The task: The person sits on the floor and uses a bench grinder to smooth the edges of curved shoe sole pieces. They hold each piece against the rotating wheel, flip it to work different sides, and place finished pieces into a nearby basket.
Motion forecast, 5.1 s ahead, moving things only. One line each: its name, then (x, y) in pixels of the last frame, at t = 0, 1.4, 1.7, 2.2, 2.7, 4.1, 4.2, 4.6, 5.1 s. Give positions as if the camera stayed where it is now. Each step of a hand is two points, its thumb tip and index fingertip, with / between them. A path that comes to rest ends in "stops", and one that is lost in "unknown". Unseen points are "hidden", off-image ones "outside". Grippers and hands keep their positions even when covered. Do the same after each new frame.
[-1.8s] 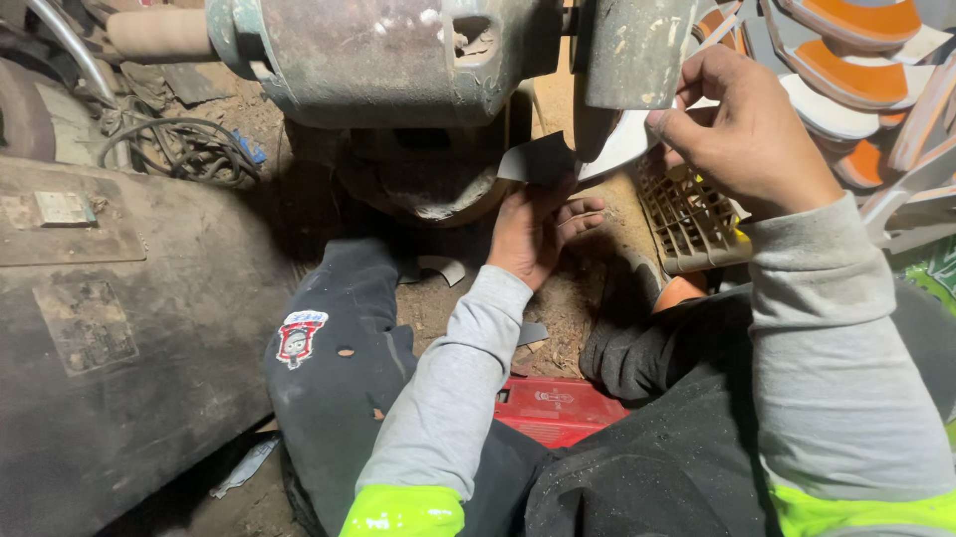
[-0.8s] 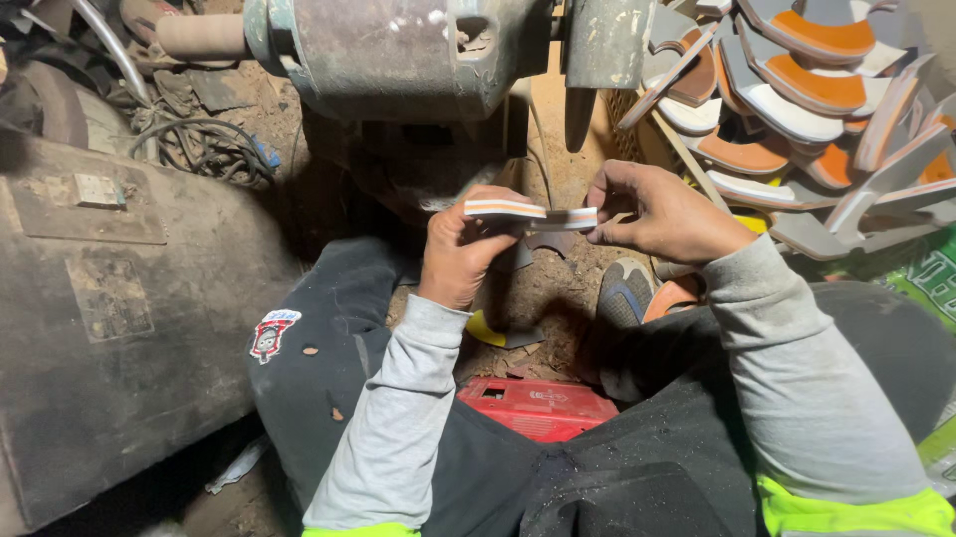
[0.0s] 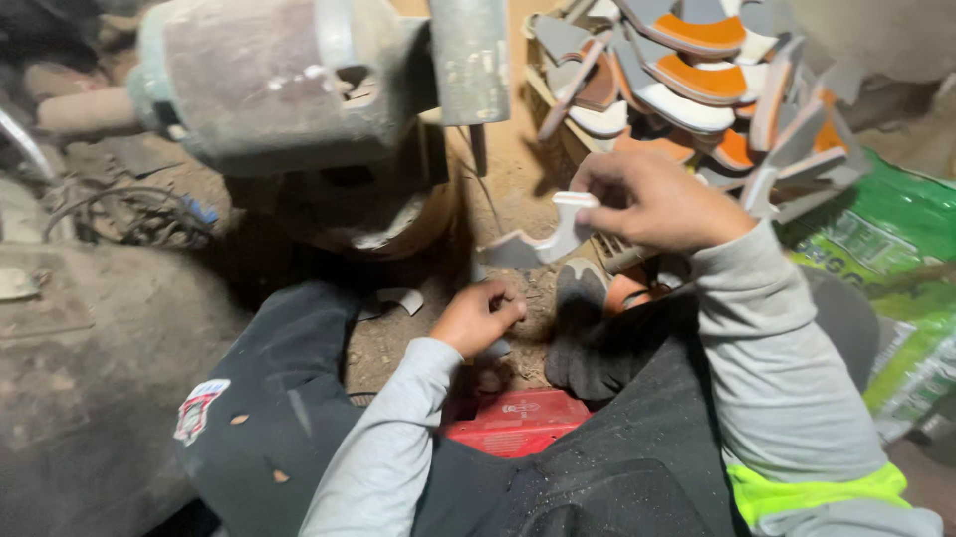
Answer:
white and grey curved sole piece: (547, 245) (921, 208) stops
yellow and grey curved sole piece: (494, 346) (593, 376) (652, 335) (715, 244) (698, 251) (700, 245) (696, 244) (697, 233) (700, 238)
left hand: (532, 308)/(529, 309) (592, 391)/(570, 381) (668, 311)/(676, 322) (733, 303)/(715, 287) (739, 283)/(742, 283) (750, 286)/(732, 287) (735, 291)/(717, 292) (750, 265)/(746, 272) (738, 283)/(711, 264)
right hand: (604, 217)/(604, 199) (772, 229)/(765, 208) (685, 341)/(649, 299) (735, 233)/(713, 215) (699, 213)/(686, 203) (702, 213)/(680, 188) (711, 217)/(690, 195) (699, 188)/(675, 167) (705, 217)/(708, 196)

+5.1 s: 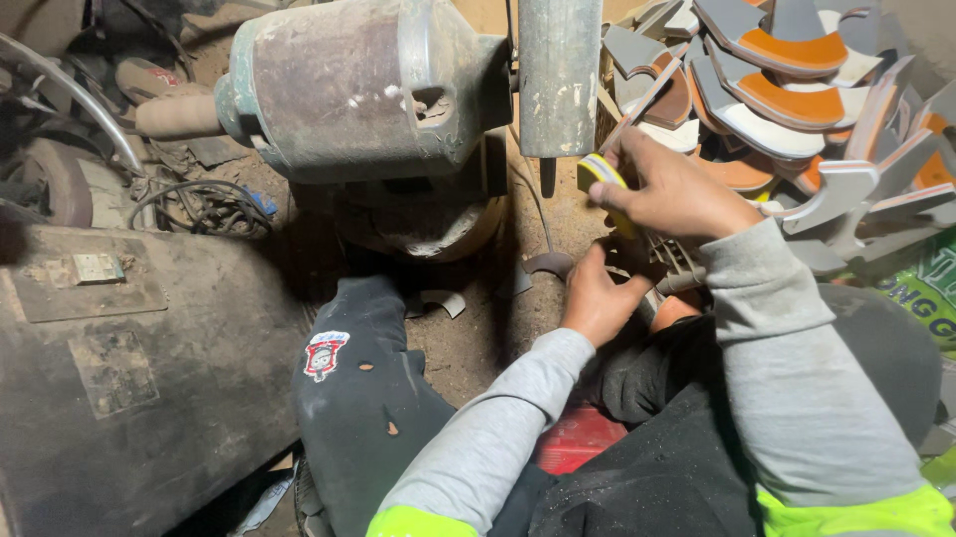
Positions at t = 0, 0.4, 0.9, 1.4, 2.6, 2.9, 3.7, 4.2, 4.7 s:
yellow and grey curved sole piece: (621, 222) (614, 219) (604, 209) (606, 217) (578, 175) (576, 167) (612, 221) (602, 221) (600, 218)
left hand: (647, 272)/(625, 250) (668, 251)/(647, 229) (672, 241)/(660, 223) (635, 263)/(639, 244) (585, 204)/(601, 220) (581, 193)/(599, 213) (646, 272)/(621, 245) (656, 270)/(643, 257) (638, 264)/(647, 250)
right hand: (596, 191)/(610, 170) (598, 216)/(593, 170) (590, 206)/(584, 156) (585, 177)/(584, 156) (583, 134)/(603, 136) (575, 130)/(588, 125) (614, 194)/(576, 159) (606, 189)/(579, 157) (584, 197)/(587, 151)

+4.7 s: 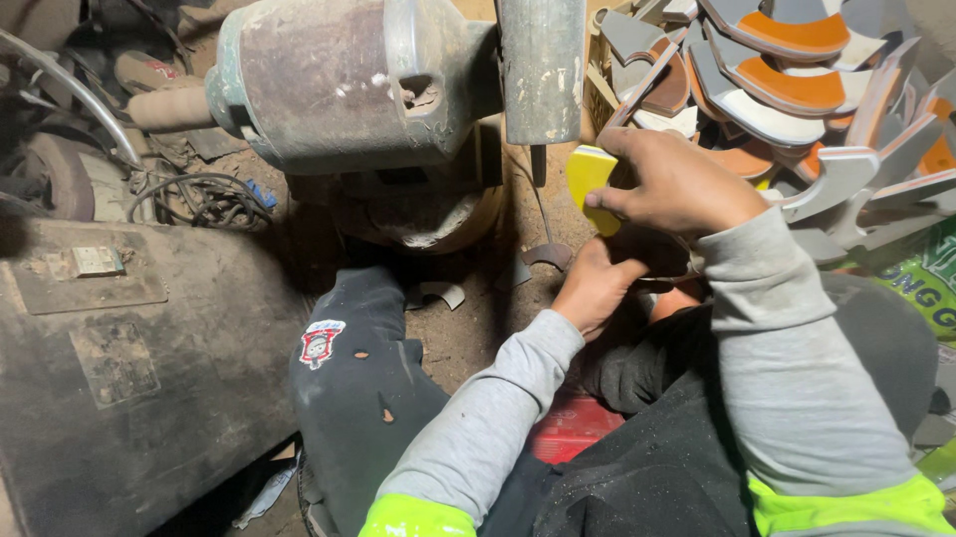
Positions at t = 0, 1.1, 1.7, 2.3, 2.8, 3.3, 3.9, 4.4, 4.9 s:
yellow and grey curved sole piece: (606, 221) (591, 189) (569, 172) (568, 167) (589, 206) (571, 183) (569, 158) (565, 172) (575, 201)
left hand: (646, 266)/(655, 251) (631, 235)/(643, 204) (584, 205)/(593, 200) (587, 198)/(596, 193) (609, 260)/(606, 243) (598, 222)/(599, 219) (585, 183)/(590, 185) (594, 205)/(608, 206) (572, 256)/(564, 240)
right hand: (590, 202)/(593, 153) (576, 151)/(581, 100) (570, 114)/(589, 100) (566, 108)/(584, 90) (592, 172)/(593, 179) (566, 130)/(579, 120) (554, 111)/(555, 109) (562, 120)/(563, 94) (599, 168)/(587, 167)

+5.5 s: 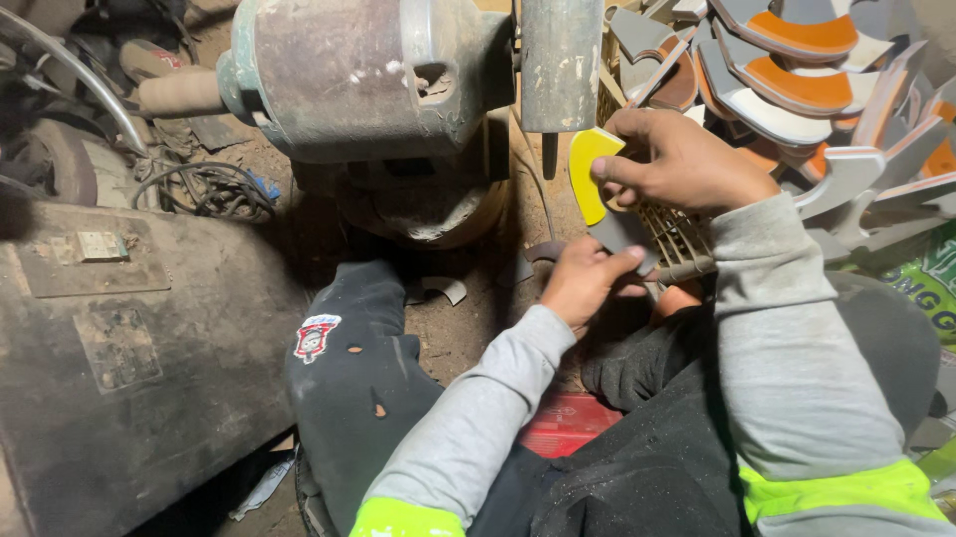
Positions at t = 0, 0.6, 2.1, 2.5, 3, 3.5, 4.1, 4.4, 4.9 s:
yellow and grey curved sole piece: (600, 213) (584, 167) (573, 168) (597, 214) (572, 185) (574, 178) (559, 161) (558, 162) (551, 176)
left hand: (636, 254)/(644, 246) (684, 231)/(705, 215) (607, 209)/(618, 196) (624, 255)/(626, 247) (579, 240)/(568, 230) (568, 230)/(563, 243) (551, 204)/(539, 206) (549, 207)/(525, 207) (523, 216)/(519, 212)
right hand: (598, 167)/(598, 160) (597, 180)/(619, 165) (567, 104)/(576, 85) (608, 175)/(594, 176) (617, 172)/(606, 169) (594, 159)/(614, 117) (573, 138)/(598, 82) (571, 136)/(595, 84) (564, 149)/(591, 106)

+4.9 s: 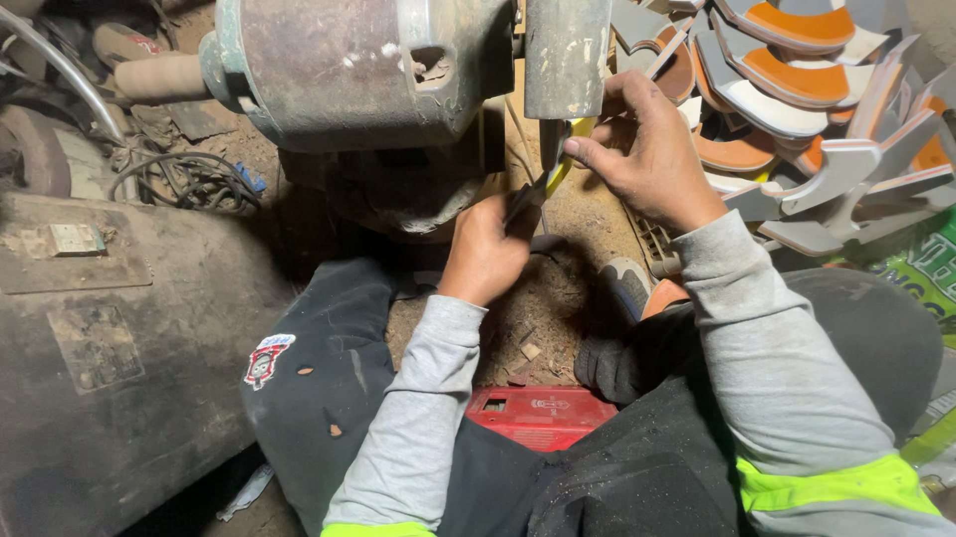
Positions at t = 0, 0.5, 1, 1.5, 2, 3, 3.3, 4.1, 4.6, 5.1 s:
yellow and grey curved sole piece: (556, 175) (543, 185) (540, 200) (562, 163) (556, 171) (545, 180) (551, 174) (530, 194) (511, 219) (547, 186)
left hand: (526, 215)/(522, 210) (504, 220)/(508, 225) (504, 245)/(506, 222) (553, 208)/(542, 196) (530, 216)/(530, 203) (505, 209)/(511, 198) (514, 200)/(522, 201) (499, 204)/(501, 206) (486, 221)/(487, 213) (503, 193)/(513, 180)
right hand: (570, 146)/(598, 102) (562, 160)/(585, 128) (565, 183)/(581, 156) (573, 136)/(601, 68) (564, 142)/(592, 83) (598, 157)/(610, 124) (597, 133)/(614, 94) (587, 155)/(597, 133) (569, 193)/(576, 179) (608, 139)/(607, 133)

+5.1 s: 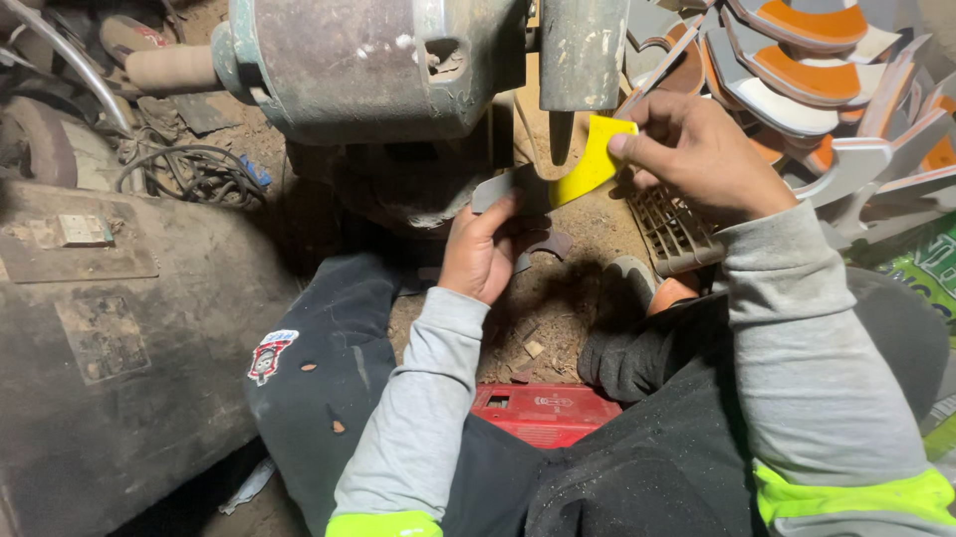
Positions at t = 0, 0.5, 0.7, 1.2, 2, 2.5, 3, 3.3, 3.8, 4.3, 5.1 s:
yellow and grey curved sole piece: (554, 191) (560, 184) (547, 193) (519, 206) (557, 185) (521, 213) (557, 187) (563, 181) (553, 184) (522, 209) (565, 173)
left hand: (509, 198)/(519, 184) (516, 195)/(528, 183) (506, 203)/(514, 193) (488, 204)/(486, 192) (514, 196)/(538, 192) (487, 206)/(497, 198) (519, 197)/(543, 186) (528, 190)/(557, 182) (521, 192)/(549, 186) (491, 205)/(500, 199) (544, 187)/(558, 176)
right hand: (616, 144)/(615, 138) (607, 126)/(618, 122) (592, 142)/(591, 133) (582, 209)/(585, 198) (600, 123)/(606, 120) (572, 184)/(586, 183) (614, 142)/(617, 150) (618, 111)/(629, 124) (603, 127)/(617, 134) (573, 189)/(587, 193) (615, 124)/(628, 112)

